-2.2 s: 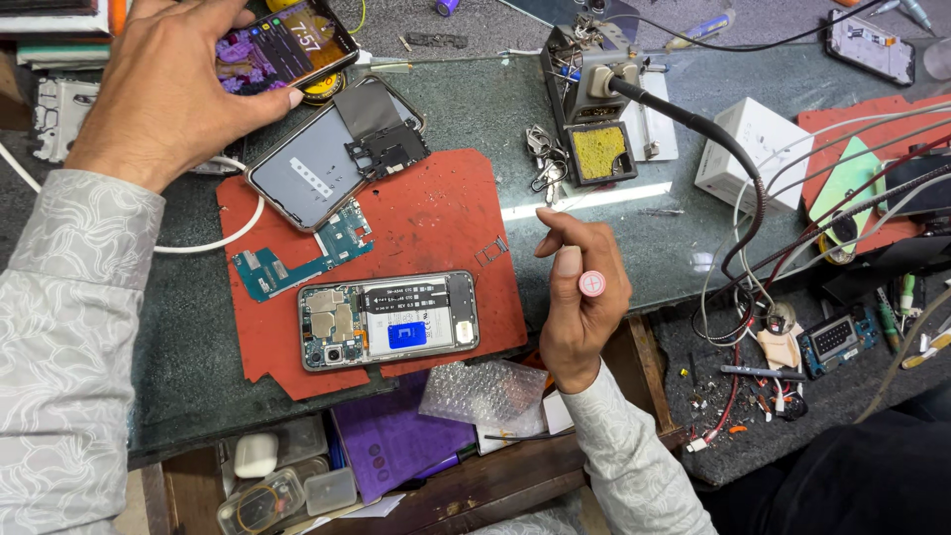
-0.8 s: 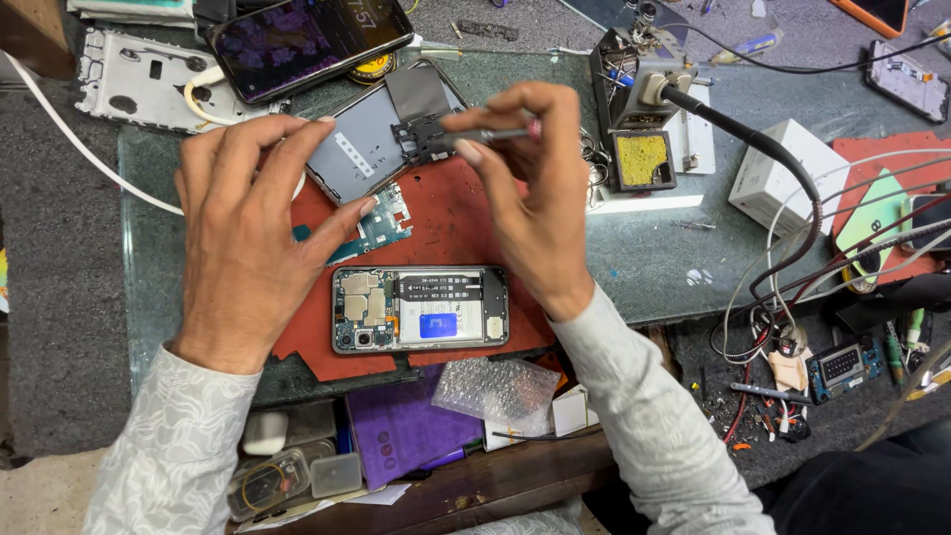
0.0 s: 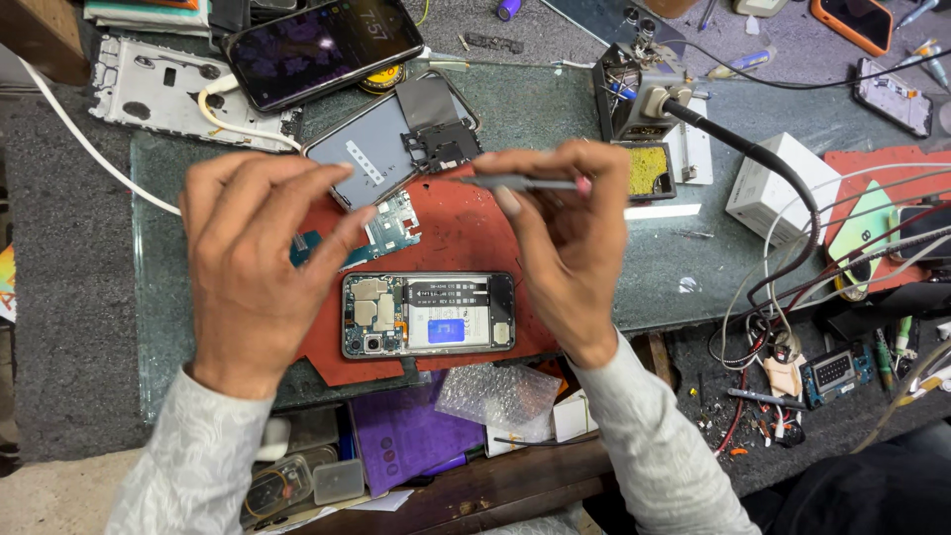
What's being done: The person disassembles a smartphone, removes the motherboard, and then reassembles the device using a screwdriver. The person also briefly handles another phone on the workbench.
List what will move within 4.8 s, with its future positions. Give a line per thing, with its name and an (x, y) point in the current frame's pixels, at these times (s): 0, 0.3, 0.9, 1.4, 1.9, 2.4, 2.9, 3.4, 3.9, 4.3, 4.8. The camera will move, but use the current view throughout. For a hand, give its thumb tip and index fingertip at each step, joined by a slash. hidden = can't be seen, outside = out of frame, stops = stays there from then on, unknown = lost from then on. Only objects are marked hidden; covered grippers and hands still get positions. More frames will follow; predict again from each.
silver screwdriver with pink cap: (520, 181) (557, 256) (561, 205) (493, 84) (564, 220) (556, 221) (474, 268) (471, 269) (477, 279) stops
left hand: (373, 221)/(343, 178) (423, 273)/(404, 227) (413, 264)/(406, 250) (376, 239)/(368, 219) (375, 161)/(372, 149) (367, 190)/(356, 181) (376, 277)/(369, 263) (381, 285)/(371, 269) (390, 286)/(383, 271) stops
right hand: (508, 192)/(544, 171) (543, 262)/(594, 250) (528, 214)/(608, 145) (467, 100)/outside (548, 220)/(615, 169) (546, 224)/(607, 176) (470, 273)/(510, 238) (466, 275)/(508, 237) (470, 285)/(513, 247) stops

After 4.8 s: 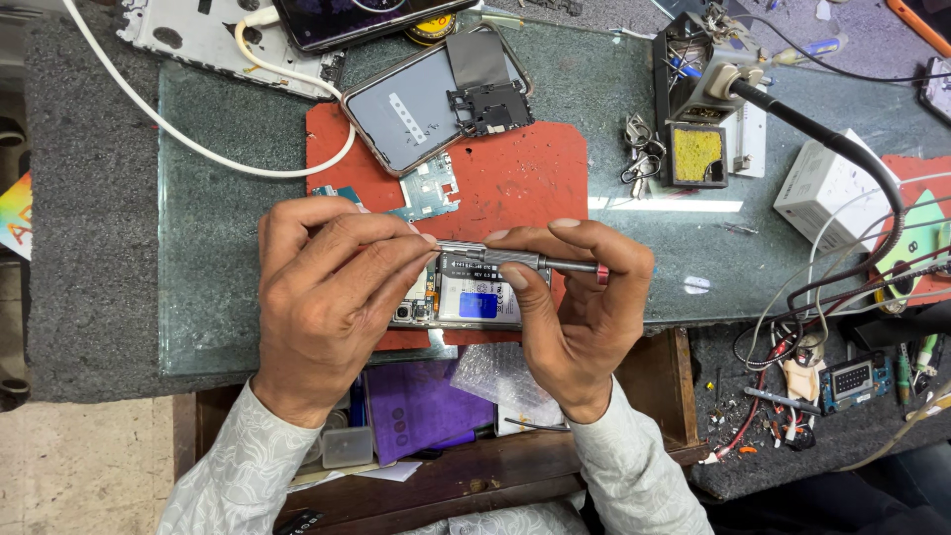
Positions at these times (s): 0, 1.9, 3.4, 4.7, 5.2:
silver screwdriver with pink cap: (523, 260) (601, 246) (434, 285) (602, 259) (610, 248)
black motherboard cover plate with flap: (486, 89) (486, 89) (486, 89) (486, 89) (455, 75)
left hand: (429, 260)/(425, 242) (406, 115)/(371, 35) (404, 353)/(380, 284) (460, 207)/(463, 147) (448, 118)/(443, 102)
right hand: (513, 267)/(568, 230) (588, 244)/(653, 213) (427, 294)/(431, 236) (610, 218)/(564, 232) (631, 214)/(578, 213)

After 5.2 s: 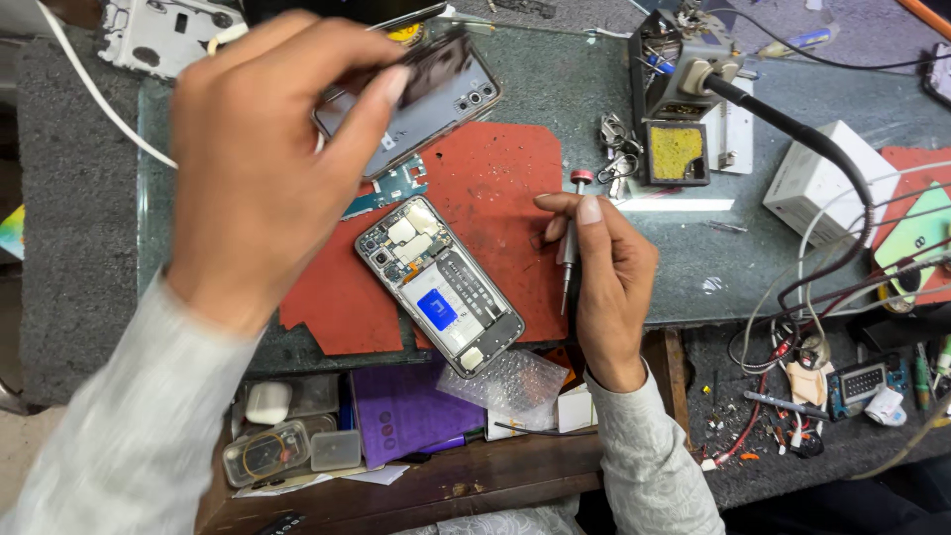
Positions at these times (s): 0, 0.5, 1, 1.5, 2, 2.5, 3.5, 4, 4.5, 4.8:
silver screwdriver with pink cap: (572, 241) (557, 235) (551, 234) (550, 235) (549, 235) (547, 234) (391, 200) (381, 201) (363, 202) hidden
black motherboard cover plate with flap: (409, 71) (429, 265) (426, 265) (426, 265) (423, 261) (413, 255) (287, 263) stops
left hand: (384, 110)/(380, 95) (392, 286)/(367, 234) (395, 306)/(358, 221) (405, 301)/(357, 185) (409, 292)/(332, 163) (403, 281)/(286, 156) (266, 288)/(26, 225) (277, 291)/(91, 208) (284, 292)/(117, 202) (288, 299)/(133, 198)
right hand: (589, 205)/(541, 206) (571, 201)/(530, 200) (563, 199)/(527, 199) (561, 206)/(527, 195) (559, 206)/(524, 197) (556, 204)/(525, 196) (396, 213)/(400, 131) (381, 218)/(376, 148) (369, 217)/(325, 152) (355, 211)/(320, 169)

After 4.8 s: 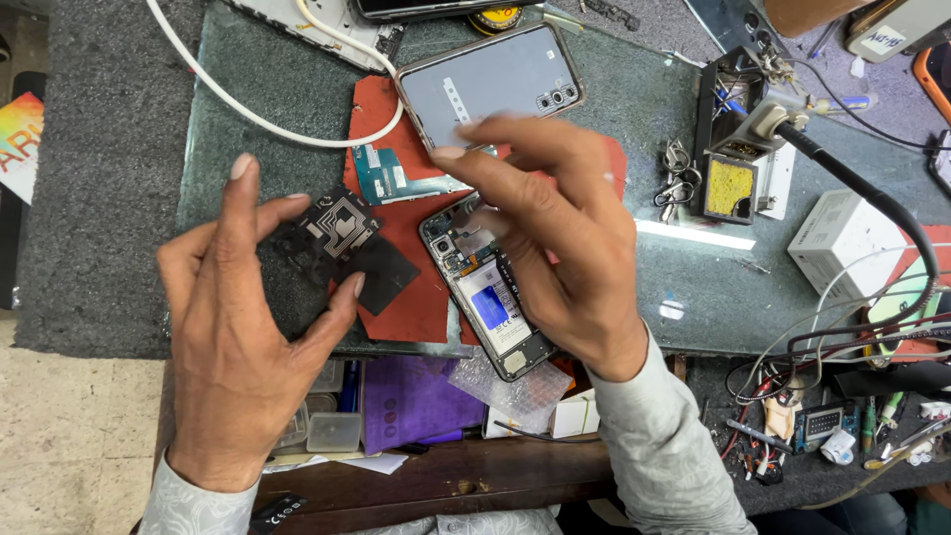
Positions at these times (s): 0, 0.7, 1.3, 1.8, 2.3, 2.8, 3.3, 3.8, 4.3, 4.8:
silver screwdriver with pink cap: hidden hidden hidden hidden (602, 352) (537, 393) (579, 336) (576, 316) stops
black motherboard cover plate with flap: (348, 247) (353, 246) (352, 248) (350, 252) (394, 288) (494, 328) (537, 278) (539, 265) (546, 268) (547, 268)
left hand: (355, 291)/(234, 161) (359, 298)/(255, 159) (354, 287)/(259, 158) (350, 288)/(263, 163) (354, 308)/(308, 209) (462, 336)/(452, 254) (457, 109)/outside (442, 54)/outside (390, 14)/outside (393, 26)/outside
right hand: (481, 220)/(470, 174) (473, 217)/(465, 183) (498, 225)/(458, 176) (491, 215)/(484, 157) (524, 339)/(570, 262) (459, 387)/(530, 290) (495, 311)/(578, 232) (499, 300)/(585, 224) stops

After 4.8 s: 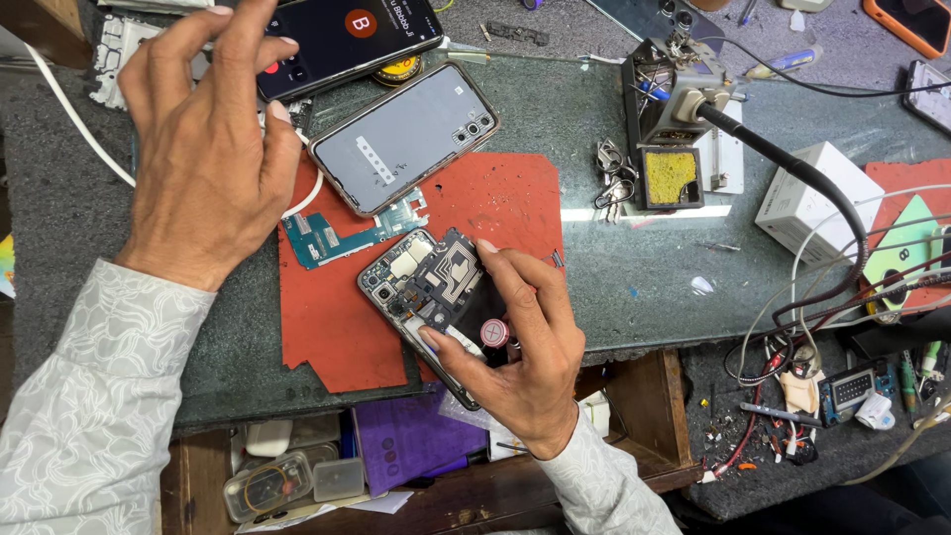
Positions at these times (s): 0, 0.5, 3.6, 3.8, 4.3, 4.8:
silver screwdriver with pink cap: (495, 334) (496, 328) (461, 316) (464, 314) (469, 316) (486, 334)
black smartphone with working screen: (345, 37) (345, 37) hidden hidden (208, 264) (208, 281)
black motherboard cover plate with flap: (459, 291) (462, 283) (423, 289) (425, 288) (418, 290) (412, 289)
white charging cable: (92, 141) (92, 141) hidden hidden (45, 168) (88, 274)
right hand: (428, 332)/(487, 247) (428, 331)/(488, 240) (475, 309)/(427, 250) (475, 307)/(429, 249) (479, 305)/(429, 251) (484, 301)/(448, 263)

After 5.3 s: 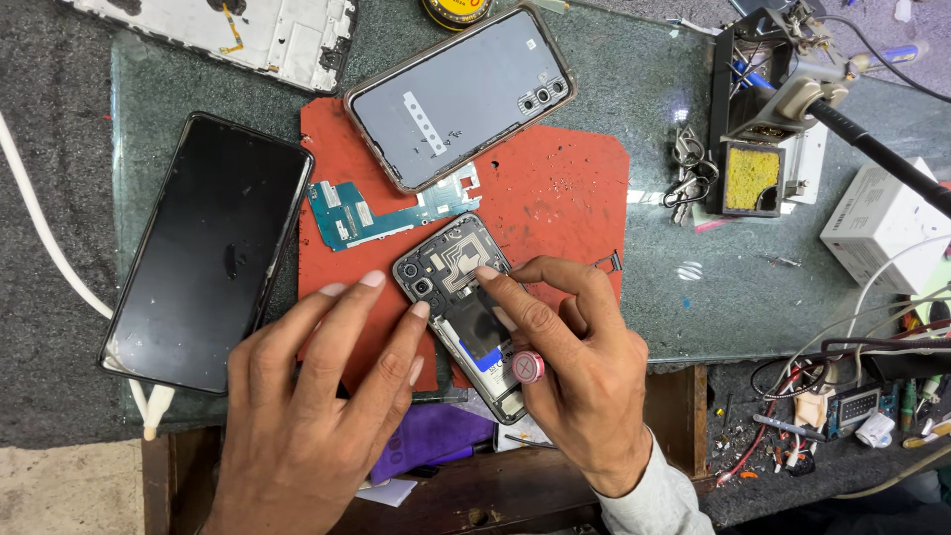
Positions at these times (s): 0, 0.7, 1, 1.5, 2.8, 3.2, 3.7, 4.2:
silver screwdriver with pink cap: (526, 366) (478, 346) (472, 343) (489, 340) (526, 325) (534, 345) (532, 362) (510, 388)
left hand: (412, 373)/(419, 314) (387, 364)/(411, 309) (398, 359)/(411, 308) (415, 361)/(433, 284) (449, 336)/(450, 264) (445, 328)/(451, 258) (437, 331)/(455, 263) (407, 329)/(442, 264)
right hand: (522, 332)/(489, 269) (492, 326)/(446, 251) (492, 323)/(437, 248) (513, 318)/(453, 249) (503, 299)/(479, 238) (529, 306)/(501, 245) (520, 330)/(498, 269) (513, 351)/(473, 290)

